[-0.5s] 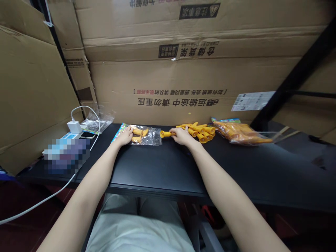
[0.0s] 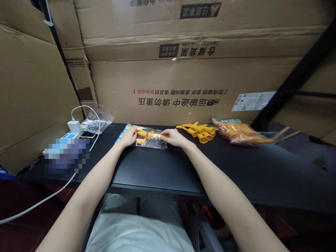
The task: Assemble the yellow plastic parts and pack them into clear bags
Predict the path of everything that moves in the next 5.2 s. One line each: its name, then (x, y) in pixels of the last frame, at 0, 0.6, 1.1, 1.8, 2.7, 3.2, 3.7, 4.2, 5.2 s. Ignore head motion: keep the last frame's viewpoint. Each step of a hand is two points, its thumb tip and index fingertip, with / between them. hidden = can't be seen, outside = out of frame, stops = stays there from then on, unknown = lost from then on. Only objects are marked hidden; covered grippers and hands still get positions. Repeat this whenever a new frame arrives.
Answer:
clear plastic bag with colorful header: (143, 137) (143, 138) (142, 136) (138, 134) (136, 133) (136, 134) (139, 135) (143, 137) (146, 139)
yellow plastic leg-shaped part: (141, 133) (141, 132) (138, 131) (134, 129) (134, 129) (134, 129) (134, 129) hidden hidden
yellow plastic leg-shaped part: (157, 135) (148, 138) (142, 136) (137, 134) (137, 134) (137, 134) (137, 134) hidden hidden
yellow plastic leg-shaped part: hidden hidden hidden (190, 131) (177, 130) (169, 134) (161, 133) (155, 135) (151, 138)
right hand: (161, 138)/(159, 137) (155, 138)/(151, 136) (156, 139)/(152, 140) (184, 133)/(185, 129) (179, 131)/(174, 130) (172, 135)/(165, 129) (164, 136)/(160, 134) (157, 138)/(155, 136) (158, 136)/(157, 136)

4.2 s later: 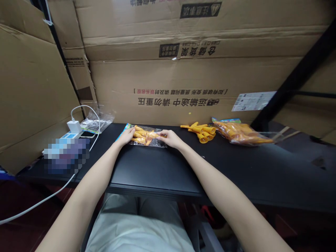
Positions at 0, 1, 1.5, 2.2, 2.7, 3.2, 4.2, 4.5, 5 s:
clear plastic bag with colorful header: (143, 137) (146, 139) (146, 138) (145, 138) (140, 135) (144, 142) (147, 146) stops
yellow plastic leg-shaped part: (155, 135) (151, 137) (148, 137) (146, 136) hidden hidden hidden hidden hidden
left hand: (134, 129)/(137, 128) (140, 131)/(139, 127) (134, 124)/(137, 124) (134, 128)/(135, 125) (132, 129)/(134, 126) (133, 128)/(133, 128) (132, 134)/(133, 136) (133, 131)/(133, 135) (134, 132)/(132, 133)
right hand: (157, 137)/(155, 135) (158, 136)/(156, 136) (154, 137)/(153, 136) (153, 138)/(153, 134) (156, 131)/(155, 135) (167, 131)/(168, 131) (162, 134)/(159, 136) (160, 133)/(159, 134) (161, 134)/(161, 133)

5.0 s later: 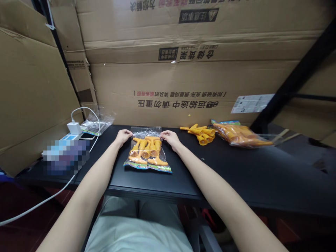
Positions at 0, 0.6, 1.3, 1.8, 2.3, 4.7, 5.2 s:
clear plastic bag with colorful header: (147, 150) (147, 152) (145, 152) (146, 154) (149, 161) hidden hidden
left hand: (134, 134)/(132, 135) (132, 136)/(133, 135) (129, 137)/(132, 139) (134, 135)/(137, 139) (140, 135)/(143, 139) (132, 133)/(136, 130) (132, 134)/(136, 130)
right hand: (160, 136)/(161, 134) (161, 137)/(160, 136) (161, 138)/(160, 141) (157, 140)/(161, 138) (153, 145)/(152, 146) unknown

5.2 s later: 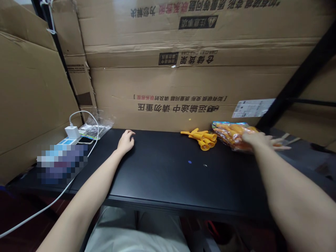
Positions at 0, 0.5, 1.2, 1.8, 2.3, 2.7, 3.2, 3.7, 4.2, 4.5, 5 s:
clear plastic bag with colorful header: (97, 126) (97, 126) (109, 130) (140, 133) (138, 139) (136, 137) (131, 138) (130, 139) (148, 142) (152, 142) (158, 144)
yellow plastic leg-shaped part: (190, 134) (190, 134) (190, 134) (190, 135) (189, 132) (167, 125) (158, 141) (157, 144) (152, 143) (150, 144) (146, 145)
left hand: (131, 138)/(135, 135) (120, 139)/(112, 134) (123, 139)/(117, 138) (133, 141)/(131, 146) (129, 139)/(125, 140) (132, 141)/(123, 140) (125, 139)/(117, 138) (124, 140)/(121, 138) (137, 140)/(138, 138) (129, 136)/(131, 137) (132, 134)/(136, 137)

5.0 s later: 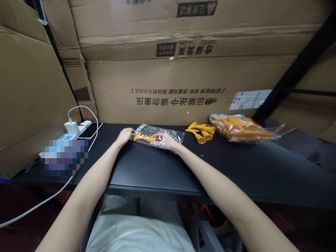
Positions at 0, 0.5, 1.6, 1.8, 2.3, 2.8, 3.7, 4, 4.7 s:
clear plastic bag with colorful header: (156, 137) (156, 137) (134, 132) (134, 132) (135, 133) (143, 138) (149, 141) (150, 141) (135, 133)
yellow plastic leg-shaped part: (145, 139) (143, 139) (129, 136) (129, 136) (129, 136) (136, 140) (141, 145) (142, 146) (133, 139)
yellow plastic leg-shaped part: (196, 135) (196, 135) (183, 133) (169, 133) (161, 131) (155, 136) (147, 135) (146, 134) (133, 129)
left hand: (131, 129)/(135, 131) (131, 127)/(135, 130) (125, 131)/(123, 130) (125, 131)/(124, 129) (128, 132)/(126, 130) (135, 134)/(135, 132) (141, 139)/(144, 134) (141, 139)/(143, 134) (129, 132)/(128, 130)
right hand: (151, 143)/(151, 138) (150, 145)/(147, 139) (182, 137)/(179, 133) (172, 140)/(172, 137) (166, 134)/(166, 133) (157, 138)/(159, 138) (153, 140)/(151, 135) (151, 139)/(151, 133) (200, 128)/(204, 121)

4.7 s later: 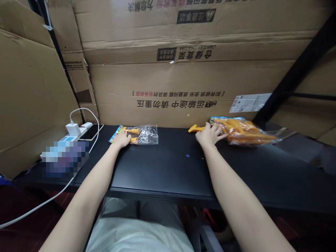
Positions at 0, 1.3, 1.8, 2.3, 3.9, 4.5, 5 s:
clear plastic bag with colorful header: (136, 135) (136, 135) (138, 137) (143, 140) stops
yellow plastic leg-shaped part: (133, 141) (133, 141) (133, 141) (139, 146) (141, 146) stops
yellow plastic leg-shaped part: (133, 131) (133, 131) (133, 131) (141, 136) (142, 133) stops
yellow plastic leg-shaped part: (199, 129) (163, 138) (161, 137) (156, 136) (149, 138) stops
left hand: (130, 134)/(129, 132) (130, 134)/(129, 132) (132, 136)/(131, 133) (137, 139)/(139, 134) (138, 139)/(136, 130) (136, 137)/(135, 129) (142, 139)/(140, 130)
right hand: (201, 131)/(204, 124) (160, 136)/(157, 129) (168, 139)/(168, 140) (165, 138)/(165, 138) (156, 137)/(160, 134) (156, 138)/(159, 136) (157, 138)/(157, 137)

